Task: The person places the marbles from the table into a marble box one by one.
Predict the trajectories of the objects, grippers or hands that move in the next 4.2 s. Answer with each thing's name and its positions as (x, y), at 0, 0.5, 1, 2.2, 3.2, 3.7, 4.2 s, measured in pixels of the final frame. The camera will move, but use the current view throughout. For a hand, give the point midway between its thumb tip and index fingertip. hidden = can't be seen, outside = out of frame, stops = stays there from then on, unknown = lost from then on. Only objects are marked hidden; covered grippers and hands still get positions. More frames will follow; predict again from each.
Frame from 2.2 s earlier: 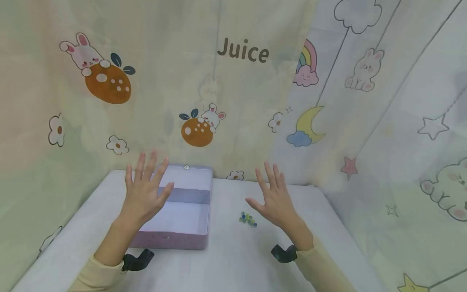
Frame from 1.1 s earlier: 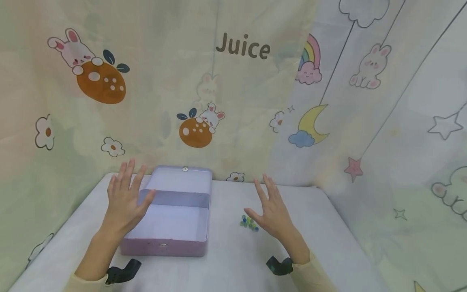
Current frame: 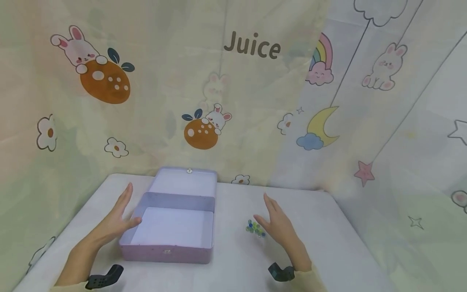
blue glass marble: (263, 234) (263, 234) hidden (262, 231) (257, 223) (250, 214) (231, 197)
left hand: (137, 201) (137, 219) (136, 228) (146, 226) stops
right hand: (262, 206) (262, 221) (264, 234) (265, 237) (262, 230) (254, 222) (230, 208)

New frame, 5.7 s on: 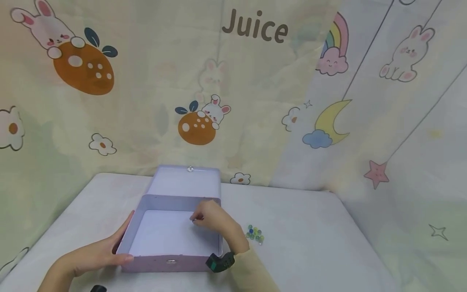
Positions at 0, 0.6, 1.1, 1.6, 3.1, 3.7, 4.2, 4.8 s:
blue glass marble: (193, 220) (194, 233) (170, 249) stops
gray glass marble: hidden hidden hidden hidden (260, 228) (251, 220) (234, 220) (205, 221)
right hand: (194, 223) (196, 236) (197, 219) (253, 215) (261, 231) (252, 224) (236, 222) (211, 222)

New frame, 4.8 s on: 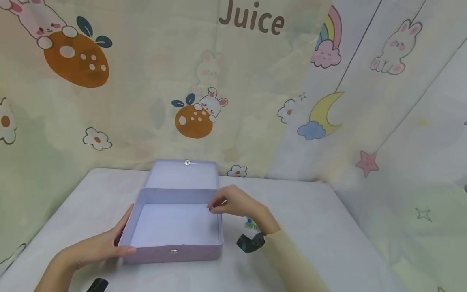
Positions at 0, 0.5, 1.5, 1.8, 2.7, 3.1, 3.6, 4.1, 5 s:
gray glass marble: (210, 208) (192, 216) (163, 241) stops
right hand: (211, 213) (196, 219) (193, 204) (220, 197) (249, 214) (248, 217) (245, 216) stops

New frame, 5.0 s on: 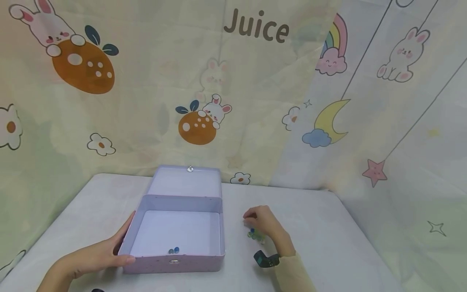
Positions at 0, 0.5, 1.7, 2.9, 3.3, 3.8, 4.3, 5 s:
teal green glass marble: (246, 221) (241, 218) (223, 217) (194, 218) (187, 223) (179, 224) (150, 245) (150, 245)
right hand: (246, 222) (241, 221) (227, 219) (199, 222) (193, 227) (186, 225) (210, 210) (261, 226)

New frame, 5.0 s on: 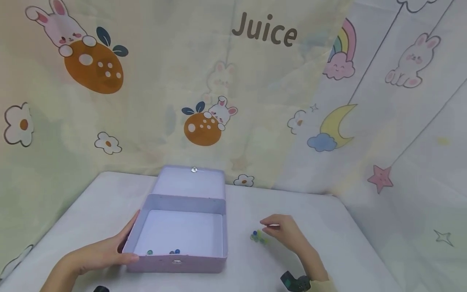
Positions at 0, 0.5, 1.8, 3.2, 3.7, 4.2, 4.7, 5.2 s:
yellow-green glass marble: hidden (265, 238) (262, 226) (252, 209) (242, 205) (227, 203) (217, 207) (200, 215)
right hand: (264, 229) (269, 242) (264, 228) (254, 213) (243, 208) (229, 206) (218, 210) (203, 218)

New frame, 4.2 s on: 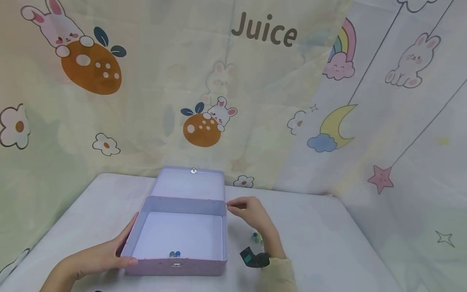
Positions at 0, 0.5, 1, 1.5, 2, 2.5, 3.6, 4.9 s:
yellow-green glass marble: (228, 205) (217, 210) (200, 218) (198, 216) (194, 222) (188, 223) (171, 256) (171, 256)
right hand: (229, 208) (218, 212) (202, 220) (201, 220) (195, 225) (192, 226) (261, 230) (259, 232)

